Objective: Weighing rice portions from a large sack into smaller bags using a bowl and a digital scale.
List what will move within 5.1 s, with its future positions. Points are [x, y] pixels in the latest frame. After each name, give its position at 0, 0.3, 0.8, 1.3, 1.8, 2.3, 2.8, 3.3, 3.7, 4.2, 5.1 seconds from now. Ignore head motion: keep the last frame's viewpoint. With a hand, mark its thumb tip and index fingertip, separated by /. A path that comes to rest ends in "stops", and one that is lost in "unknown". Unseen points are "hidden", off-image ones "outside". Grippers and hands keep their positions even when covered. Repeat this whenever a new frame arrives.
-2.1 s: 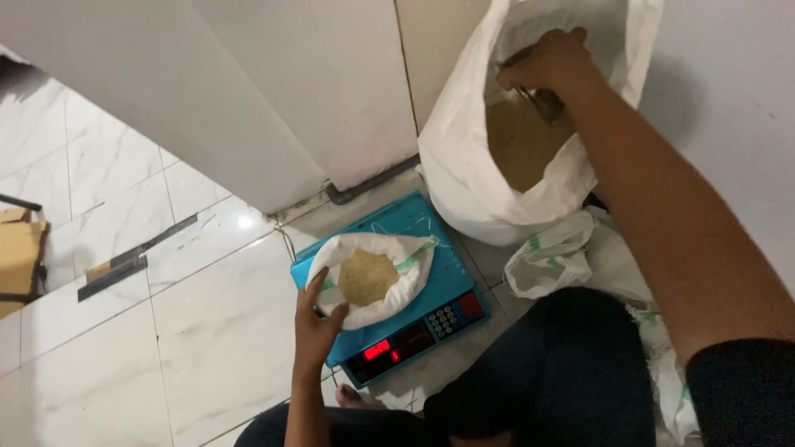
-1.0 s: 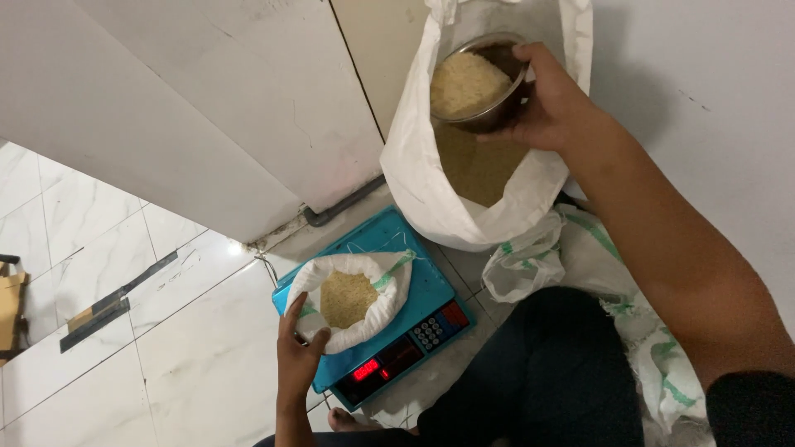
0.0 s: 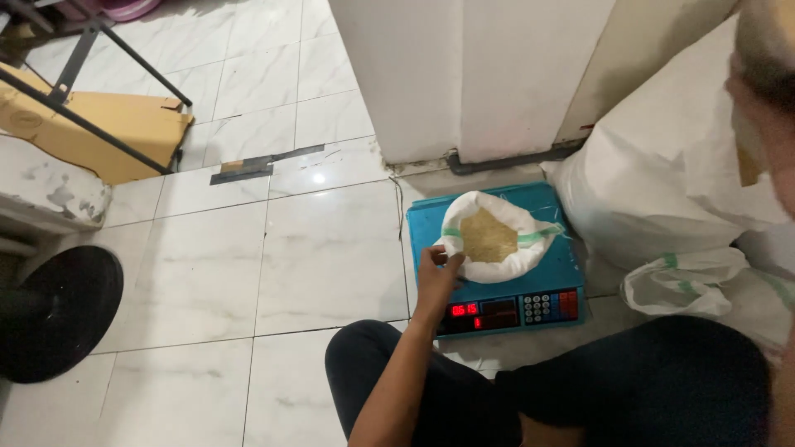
stainless steel bowl: [768, 43] [592, 186] [563, 185] [542, 185] [541, 182] [539, 179] [540, 175] [537, 171] [524, 173] [532, 187] outside
left hand: [460, 253]/[442, 248] [468, 254]/[461, 252] [464, 247]/[461, 236] [461, 247]/[456, 239] [460, 246]/[456, 239] [459, 245]/[455, 239] [459, 247]/[457, 242] [459, 248]/[457, 242] [459, 248]/[457, 242] [459, 239]/[452, 235] [504, 235]/[494, 198]
right hand: outside/[776, 64] [649, 222]/[609, 160] [571, 234]/[583, 179] [535, 229]/[566, 177] [524, 229]/[566, 162] [525, 230]/[570, 154] [539, 225]/[565, 150] [535, 222]/[563, 145] [525, 231]/[551, 144] [523, 225]/[557, 164] outside

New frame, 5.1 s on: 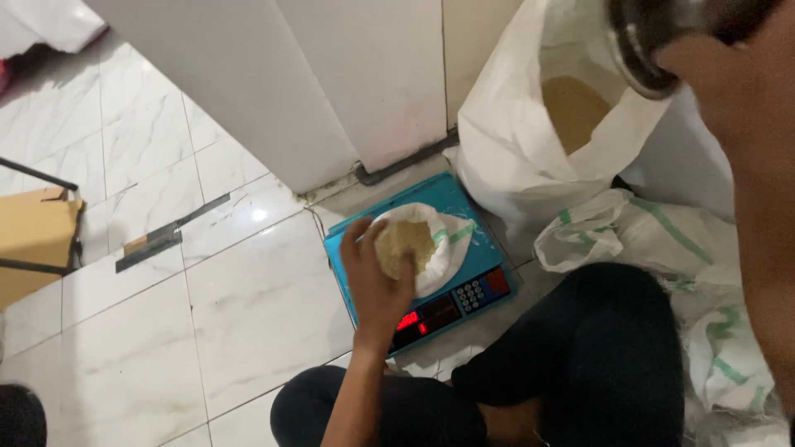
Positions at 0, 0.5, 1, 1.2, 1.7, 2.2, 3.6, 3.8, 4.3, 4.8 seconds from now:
stainless steel bowl: [671, 31] [556, 91] [523, 110] [537, 78] [583, 42] [551, 112] [445, 190] [443, 190] stops
left hand: [408, 256]/[385, 223] [550, 177]/[563, 148] [536, 170]/[564, 156] [549, 184]/[572, 151] [364, 248]/[357, 234] [336, 264]/[342, 262] [345, 260]/[357, 260] stops
right hand: [669, 52]/outside [537, 73]/[584, 41] [519, 77]/[537, 98] [565, 47]/[543, 68] [643, 27]/[600, 37] [606, 96]/[518, 49] [438, 226]/[470, 169] [434, 226]/[468, 167] [447, 227]/[462, 170] [446, 225]/[462, 167]

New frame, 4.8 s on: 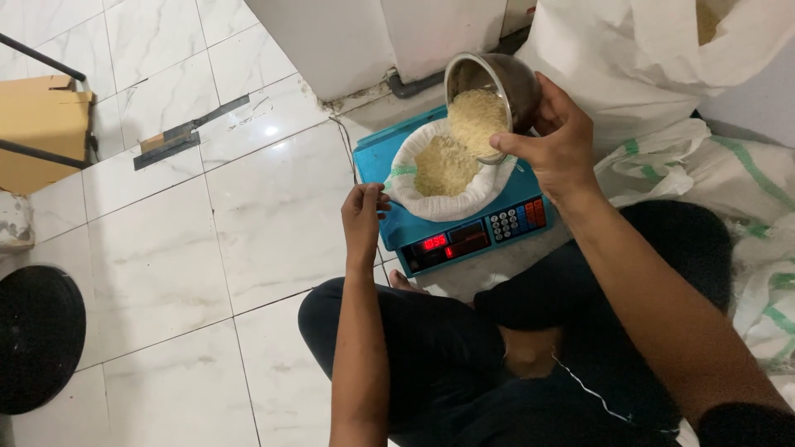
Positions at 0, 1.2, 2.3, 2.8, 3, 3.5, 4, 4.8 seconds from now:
stainless steel bowl: [492, 103] [478, 102] [470, 101] [573, 148] outside outside [605, 19] outside
small white green-striped rice bag: [448, 173] [448, 173] [435, 175] stops
left hand: [371, 187]/[384, 190] [371, 188]/[384, 189] [381, 162]/[389, 172] [379, 169]/[375, 176] [468, 159]/[437, 113] [643, 65]/[659, 44] [627, 83]/[655, 66] [635, 94]/[710, 33]
right hand: [496, 146]/[525, 75] [486, 148]/[515, 69] [508, 109]/[490, 109] [641, 162]/[644, 123] outside outside outside outside

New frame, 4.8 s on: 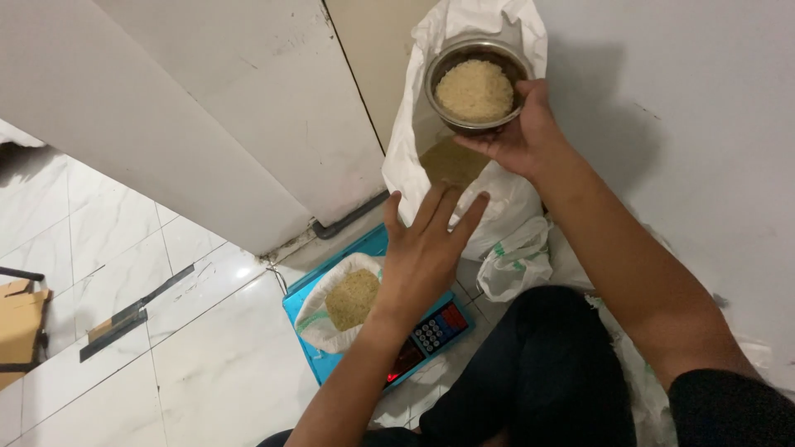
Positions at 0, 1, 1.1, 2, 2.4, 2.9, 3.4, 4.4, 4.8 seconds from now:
stainless steel bowl: [477, 87] [355, 247] [361, 244] [363, 236] [359, 237] [356, 241] [357, 243] [364, 247] [351, 234]
left hand: [453, 236]/[475, 198] [287, 328]/[303, 335] [285, 328]/[304, 334] [286, 329]/[305, 333] [282, 332]/[302, 335] [282, 332]/[303, 335] [285, 332]/[304, 336] [316, 320]/[320, 306] [295, 324]/[297, 307]
right hand: [518, 86]/[484, 88] [374, 280]/[368, 234] [374, 277]/[376, 226] [374, 283]/[381, 214] [379, 278]/[373, 214] [373, 283]/[367, 216] [376, 287]/[368, 218] [371, 272]/[383, 221] [369, 276]/[368, 208]

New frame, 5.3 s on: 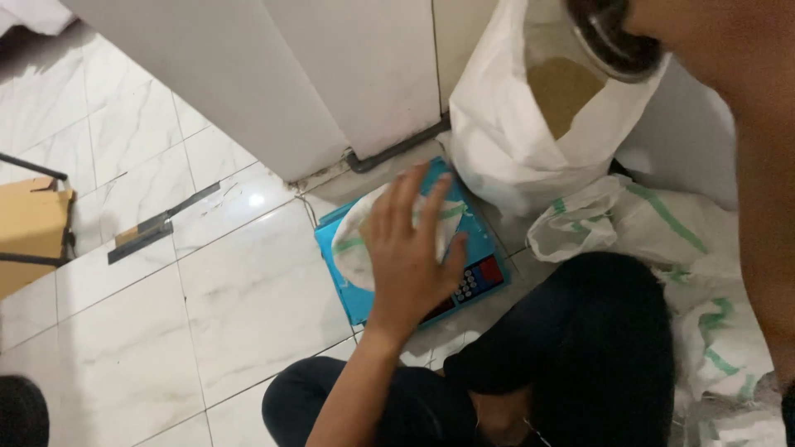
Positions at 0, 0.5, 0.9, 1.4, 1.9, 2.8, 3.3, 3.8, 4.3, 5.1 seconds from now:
stainless steel bowl: [609, 37] [562, 63] [529, 81] [573, 33] [520, 81] [423, 169] [419, 167] [414, 165] [410, 163] [403, 164]
left hand: [461, 232]/[448, 179] [533, 178]/[537, 169] [521, 169]/[540, 154] [535, 179]/[567, 138] [297, 268]/[302, 262] [321, 261]/[343, 261] stops
right hand: [693, 48]/[695, 47] [531, 64]/[558, 51] [537, 54]/[524, 61] [620, 29]/[582, 23] unknown

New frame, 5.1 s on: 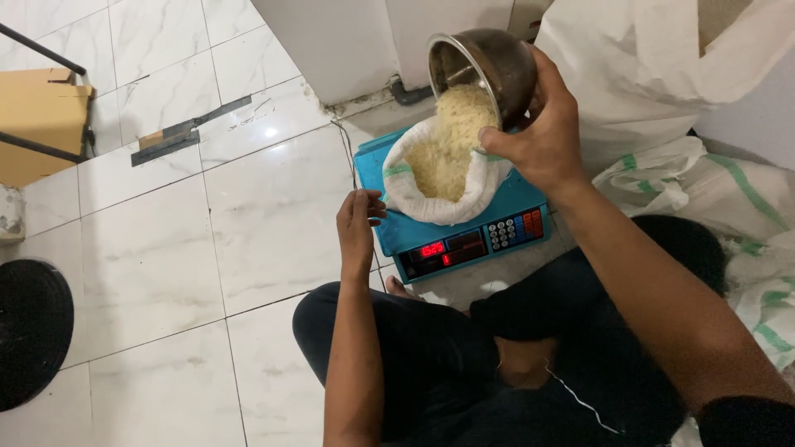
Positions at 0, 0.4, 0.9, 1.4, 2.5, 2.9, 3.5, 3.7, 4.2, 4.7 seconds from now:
stainless steel bowl: [484, 82] [444, 119] [760, 28] [630, 25] outside outside [507, 94] [489, 110] stops
left hand: [360, 194]/[381, 197] [362, 195]/[383, 198] [362, 195]/[381, 197] [353, 206]/[371, 211] [346, 204]/[364, 212] [356, 208]/[373, 210] [376, 206]/[395, 219] [373, 199]/[393, 211] [362, 198]/[388, 204] [363, 200]/[388, 207]
right hand: [486, 137]/[514, 49] [451, 172]/[466, 72] [689, 43]/[743, 31] [607, 16]/[639, 4] outside outside [553, 136]/[531, 84] [515, 140]/[515, 105] [508, 141]/[525, 94] [510, 143]/[522, 81]

